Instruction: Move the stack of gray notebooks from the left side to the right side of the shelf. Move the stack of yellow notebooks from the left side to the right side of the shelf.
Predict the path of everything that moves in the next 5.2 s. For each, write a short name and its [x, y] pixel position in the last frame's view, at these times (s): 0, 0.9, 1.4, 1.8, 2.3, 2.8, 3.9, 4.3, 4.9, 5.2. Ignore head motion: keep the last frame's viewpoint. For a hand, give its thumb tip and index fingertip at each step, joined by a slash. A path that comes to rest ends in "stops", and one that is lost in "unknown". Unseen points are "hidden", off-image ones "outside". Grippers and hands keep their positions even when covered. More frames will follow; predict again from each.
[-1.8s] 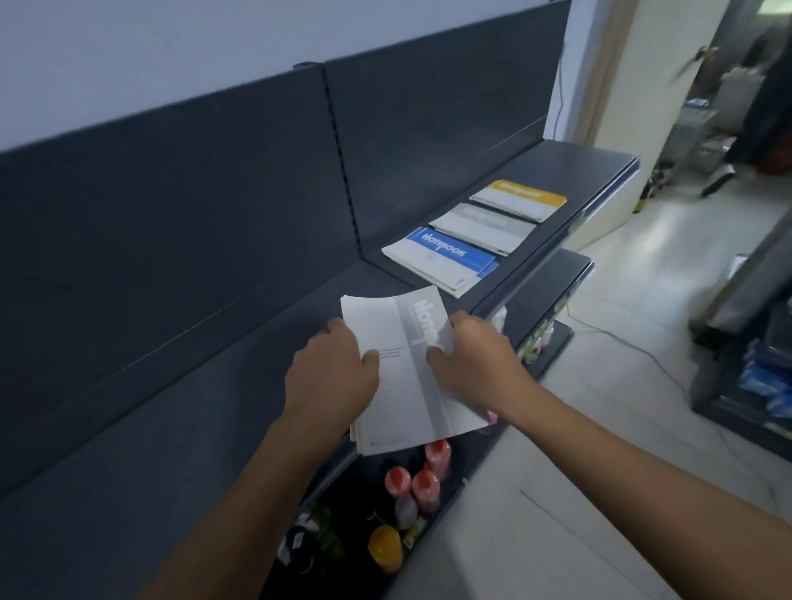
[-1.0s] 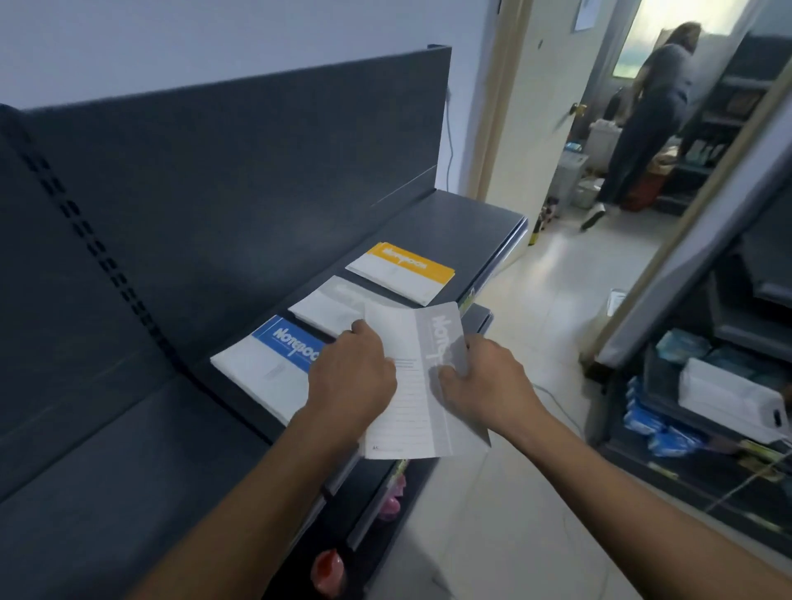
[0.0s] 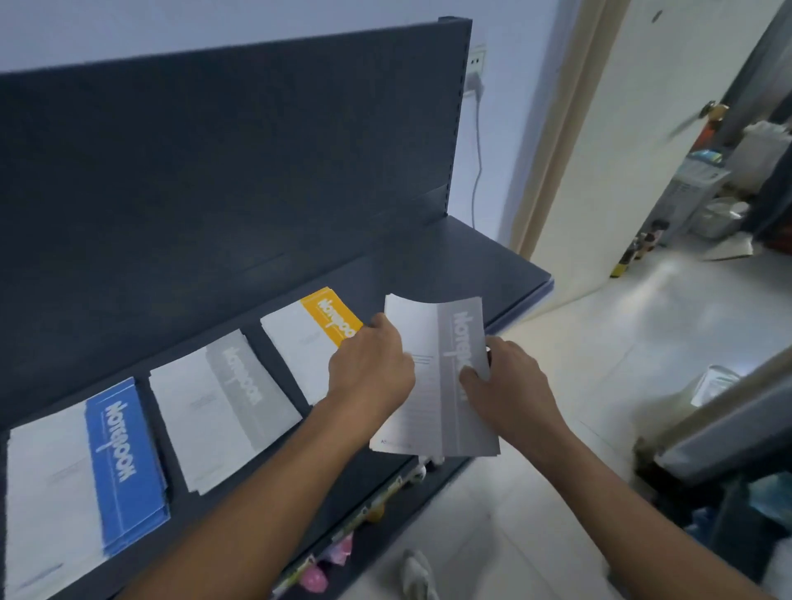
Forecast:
stack of gray notebooks: [434, 376] [414, 295] [409, 303] [405, 301] [402, 290] stops
left hand: [396, 345]/[379, 334] [386, 281]/[360, 275] [387, 291]/[363, 286] [385, 287]/[360, 279] [292, 323]/[276, 331] outside unknown
right hand: [469, 362]/[467, 352] [429, 269]/[431, 267] [422, 278]/[431, 275] [419, 275]/[429, 270] [319, 302]/[309, 289] outside unknown

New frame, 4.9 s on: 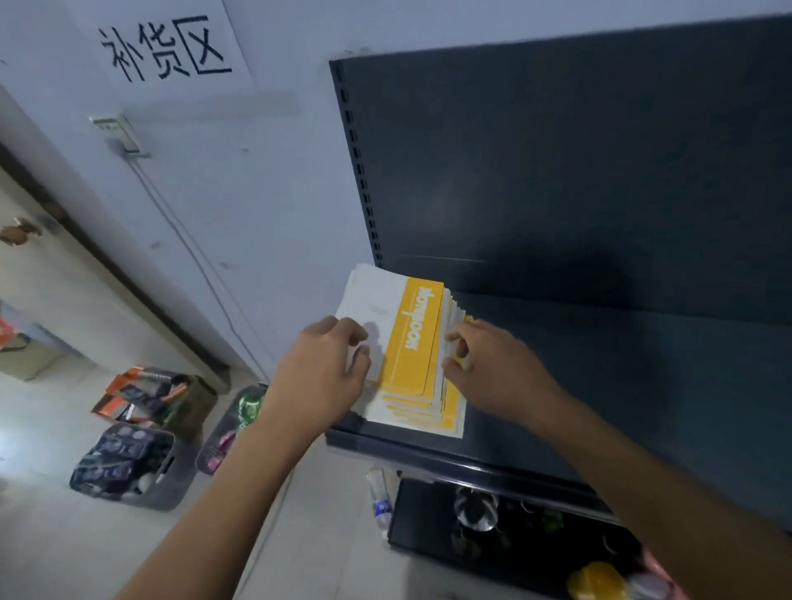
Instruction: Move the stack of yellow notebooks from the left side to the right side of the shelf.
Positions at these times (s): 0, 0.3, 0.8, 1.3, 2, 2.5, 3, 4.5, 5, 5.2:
stack of yellow notebooks: [390, 332] [390, 332] [385, 332] [372, 343] [384, 317] [510, 352] outside hidden hidden hidden
left hand: [363, 345]/[364, 337] [348, 313]/[346, 303] [361, 310]/[345, 301] [353, 307]/[337, 302] [365, 274]/[365, 264] [494, 310]/[483, 293] outside unknown
right hand: [443, 355]/[443, 333] [433, 338]/[432, 323] [426, 333]/[436, 337] [411, 338]/[417, 355] [421, 306]/[441, 299] [558, 346]/[566, 362] outside unknown

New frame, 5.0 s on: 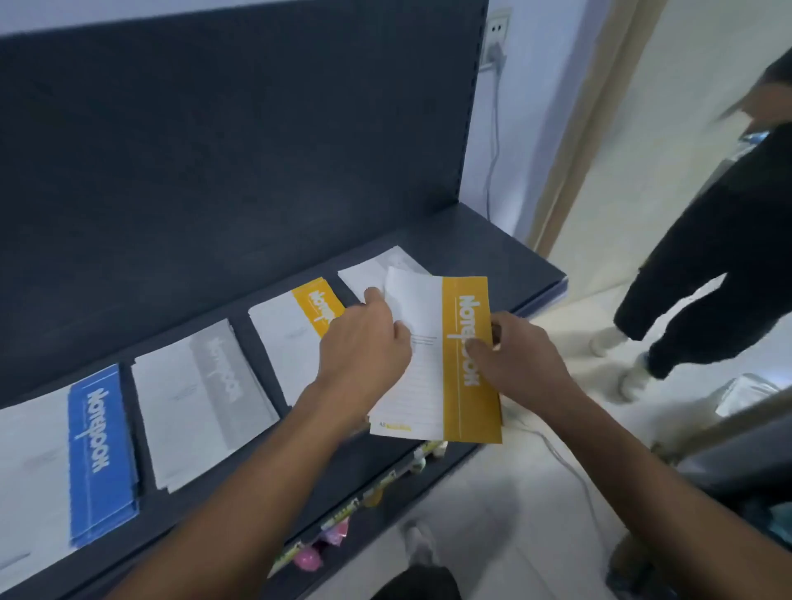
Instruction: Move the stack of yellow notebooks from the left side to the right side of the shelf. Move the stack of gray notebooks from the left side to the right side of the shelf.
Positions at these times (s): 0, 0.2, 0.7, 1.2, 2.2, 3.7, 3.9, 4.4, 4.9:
stack of yellow notebooks: [436, 358] [457, 313] [482, 265] [486, 252] stops
left hand: [390, 316]/[379, 310] [415, 280]/[401, 269] [447, 246]/[424, 240] [457, 243]/[430, 235] [368, 256]/[361, 253] outside unknown
right hand: [474, 336]/[479, 339] [484, 291]/[490, 297] [490, 242]/[497, 235] [491, 234]/[497, 231] [393, 243]/[382, 231] outside unknown

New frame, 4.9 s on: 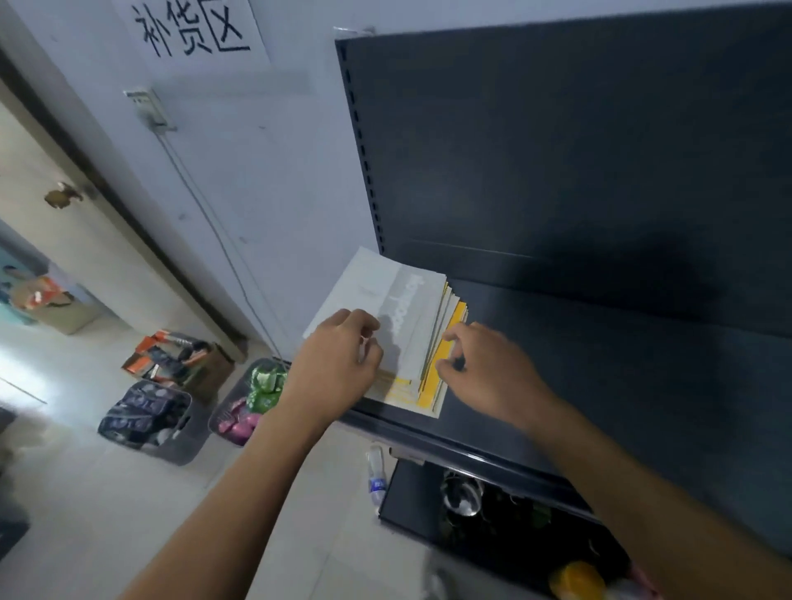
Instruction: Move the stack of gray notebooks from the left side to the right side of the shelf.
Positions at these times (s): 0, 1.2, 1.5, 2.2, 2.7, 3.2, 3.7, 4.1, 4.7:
stack of gray notebooks: [377, 315] [365, 311] [360, 312] [383, 301] [473, 346] [713, 477] outside outside hidden
left hand: [373, 341]/[374, 325] [342, 281]/[336, 278] [337, 281]/[333, 280] [361, 271]/[360, 274] [459, 307]/[452, 278] [696, 422]/[681, 369] outside outside unknown
right hand: [438, 355]/[442, 335] [403, 317]/[411, 333] [389, 316]/[405, 317] [411, 294]/[422, 304] [506, 343]/[524, 349] [778, 495]/outside outside outside unknown

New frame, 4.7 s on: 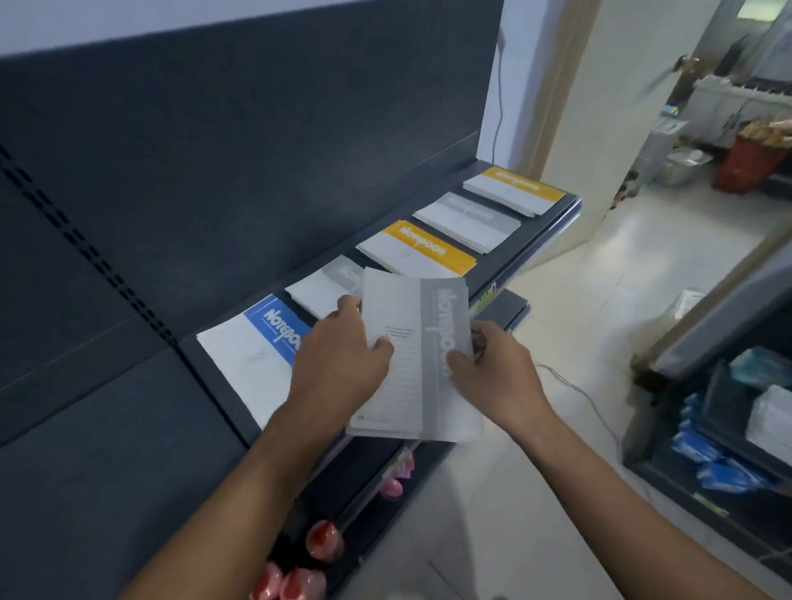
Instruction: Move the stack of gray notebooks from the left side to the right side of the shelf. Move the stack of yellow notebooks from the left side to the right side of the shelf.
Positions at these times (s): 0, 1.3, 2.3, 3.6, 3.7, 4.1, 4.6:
stack of gray notebooks: [412, 356] [359, 292] [354, 299] stops
left hand: [385, 332]/[361, 303] [335, 292]/[307, 281] [309, 313]/[299, 311] outside unknown
right hand: [458, 349]/[456, 338] [377, 272]/[361, 266] [344, 290]/[328, 280] outside outside unknown

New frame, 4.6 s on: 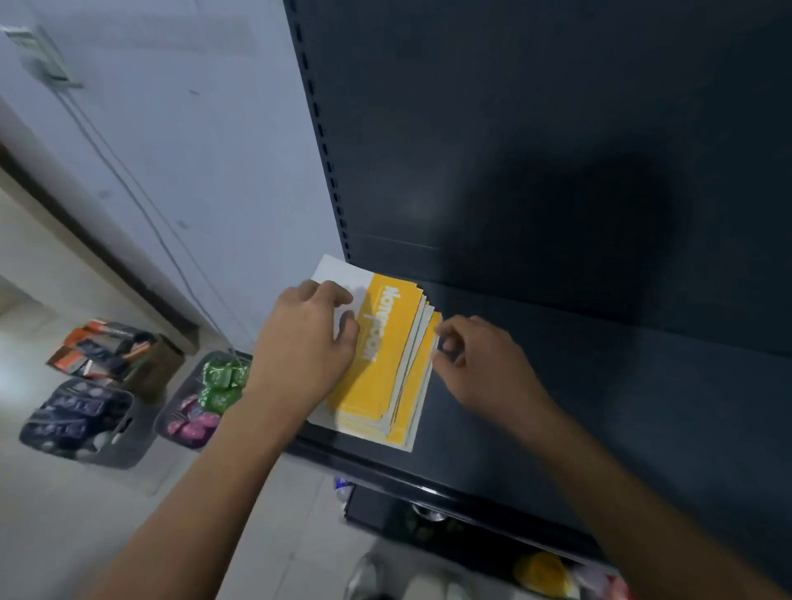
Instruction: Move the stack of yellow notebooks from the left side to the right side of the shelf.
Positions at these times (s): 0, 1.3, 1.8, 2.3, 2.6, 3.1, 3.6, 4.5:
stack of yellow notebooks: [355, 336] [311, 350] [315, 340] [424, 367] [530, 402] outside outside hidden
left hand: [347, 313]/[344, 299] [285, 309]/[277, 308] [285, 296]/[277, 289] [401, 316]/[402, 283] [507, 344]/[494, 299] outside outside unknown
right hand: [434, 349]/[433, 332] [349, 349]/[368, 353] [357, 340]/[374, 349] [466, 360]/[470, 372] [586, 399]/[592, 401] outside outside unknown

